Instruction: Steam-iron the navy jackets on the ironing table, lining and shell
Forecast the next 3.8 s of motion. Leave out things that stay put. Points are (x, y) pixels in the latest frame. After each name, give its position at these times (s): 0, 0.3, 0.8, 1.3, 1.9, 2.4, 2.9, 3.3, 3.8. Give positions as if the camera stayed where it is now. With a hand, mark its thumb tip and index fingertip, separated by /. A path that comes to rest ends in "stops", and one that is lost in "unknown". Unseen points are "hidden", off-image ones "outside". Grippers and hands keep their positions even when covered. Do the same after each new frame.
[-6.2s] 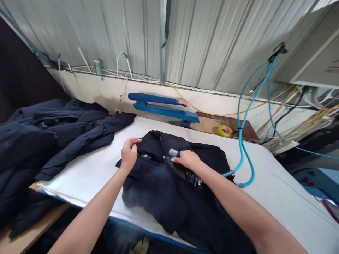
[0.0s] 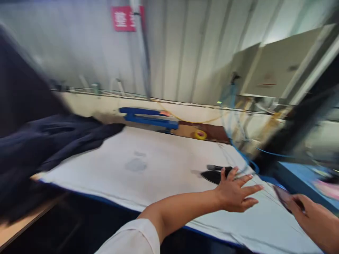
navy jacket with black fleece lining: (37, 145) (37, 145) (37, 145) (37, 145) outside (60, 116) (158, 152) (159, 151) (171, 158)
left hand: (257, 203)/(263, 185) (160, 153)/(161, 143) (86, 139)/(84, 135) (50, 144)/(42, 141) (51, 141)/(28, 134) (90, 109)/(84, 95) (156, 147)/(159, 135) (153, 159)/(155, 152) (151, 150)/(153, 141)

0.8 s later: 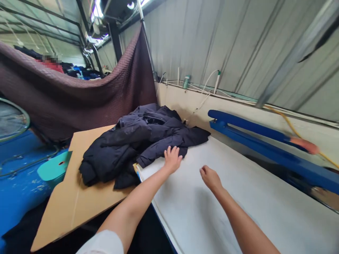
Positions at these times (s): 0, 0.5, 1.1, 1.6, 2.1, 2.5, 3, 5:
navy jacket with black fleece lining: (127, 140) (127, 140) (132, 138) (173, 127) outside outside outside outside
left hand: (181, 157)/(180, 148) (150, 142)/(145, 136) (151, 140)/(141, 127) (211, 127)/(212, 105) outside outside outside/(326, 249) (289, 231)/(302, 210)
right hand: (202, 169)/(201, 172) (152, 135)/(154, 129) (153, 127)/(152, 128) (239, 113)/(242, 110) outside outside unknown

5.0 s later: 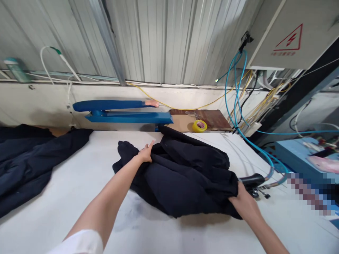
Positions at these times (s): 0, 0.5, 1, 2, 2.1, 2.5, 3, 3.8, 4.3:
steam iron with blue hoses: (251, 186) (251, 186) (251, 186) (251, 186) (251, 186) (251, 186) (251, 186) (251, 186) (245, 179)
navy jacket with black fleece lining: (180, 175) (177, 128) (161, 163) (162, 169) (162, 170) (164, 165) (160, 172) (162, 181) (167, 182)
left hand: (150, 162)/(153, 143) (127, 133)/(127, 124) (129, 206)/(143, 188) (105, 177)/(90, 173) (105, 179)/(89, 175) (115, 177)/(115, 165) unknown

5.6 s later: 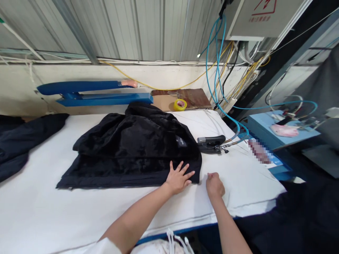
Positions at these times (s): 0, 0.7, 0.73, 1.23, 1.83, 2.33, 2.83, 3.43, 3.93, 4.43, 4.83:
steam iron with blue hoses: (211, 145) (211, 145) (211, 145) (209, 146) (212, 160) (189, 168) (187, 172) (186, 176) (163, 176) (112, 184) (86, 185)
navy jacket with black fleece lining: (137, 150) (137, 150) (137, 150) (137, 150) (137, 150) (137, 150) (137, 150) (137, 150) (137, 150) (125, 148) (123, 152)
left hand: (191, 181)/(195, 170) (197, 190)/(198, 176) (197, 190)/(198, 176) (196, 190)/(199, 175) (172, 177)/(175, 173) (114, 177)/(114, 174) (107, 181)/(104, 175) (102, 182)/(98, 174) (94, 183)/(93, 174) (70, 182)/(79, 174) (73, 162)/(73, 160)
right hand: (208, 172)/(208, 175) (196, 168)/(192, 162) (196, 167)/(193, 161) (206, 143)/(208, 136) (207, 156)/(213, 154) (180, 165)/(189, 162) (181, 167)/(186, 160) (179, 174)/(184, 165) (153, 172)/(161, 162) (99, 180)/(116, 173) (72, 184)/(92, 173)

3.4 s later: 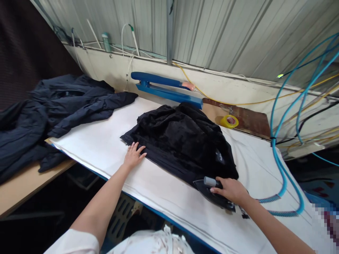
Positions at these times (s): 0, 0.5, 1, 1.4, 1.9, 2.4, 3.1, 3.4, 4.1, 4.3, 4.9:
steam iron with blue hoses: (216, 193) (194, 178) (154, 158) (139, 148) (132, 144) (129, 140) (131, 138) (136, 145) (132, 141) (129, 137) (178, 170)
navy jacket with black fleece lining: (183, 147) (183, 147) (175, 138) (174, 141) (170, 139) stops
left hand: (145, 153)/(144, 146) (141, 151)/(142, 144) (129, 141)/(134, 139) (134, 130)/(134, 128) (127, 135)/(130, 130) (117, 125)/(119, 125) (103, 127)/(105, 126) (109, 129)/(111, 129) (114, 127)/(116, 125) (111, 124)/(113, 122) (132, 133)/(134, 132)
right hand: (211, 186)/(216, 182) (187, 169)/(195, 165) (148, 150)/(158, 152) (134, 143)/(144, 143) (128, 137)/(138, 139) (124, 133)/(135, 135) (124, 130)/(135, 132) (131, 137)/(141, 141) (126, 134)/(138, 137) (122, 131)/(134, 134) (170, 161)/(182, 163)

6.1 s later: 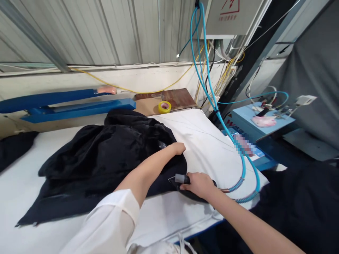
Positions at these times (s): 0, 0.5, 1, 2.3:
steam iron with blue hoses: (191, 188) (192, 184) (200, 176) (193, 175)
navy jacket with black fleece lining: (109, 164) (110, 160) (110, 165) (118, 162)
left hand: (181, 152)/(186, 153) (186, 150)/(187, 152) (165, 154)/(168, 155) (137, 178)/(138, 178)
right hand: (181, 186)/(189, 180) (183, 180)/(190, 177) (188, 167)/(197, 166) (180, 165)/(188, 163)

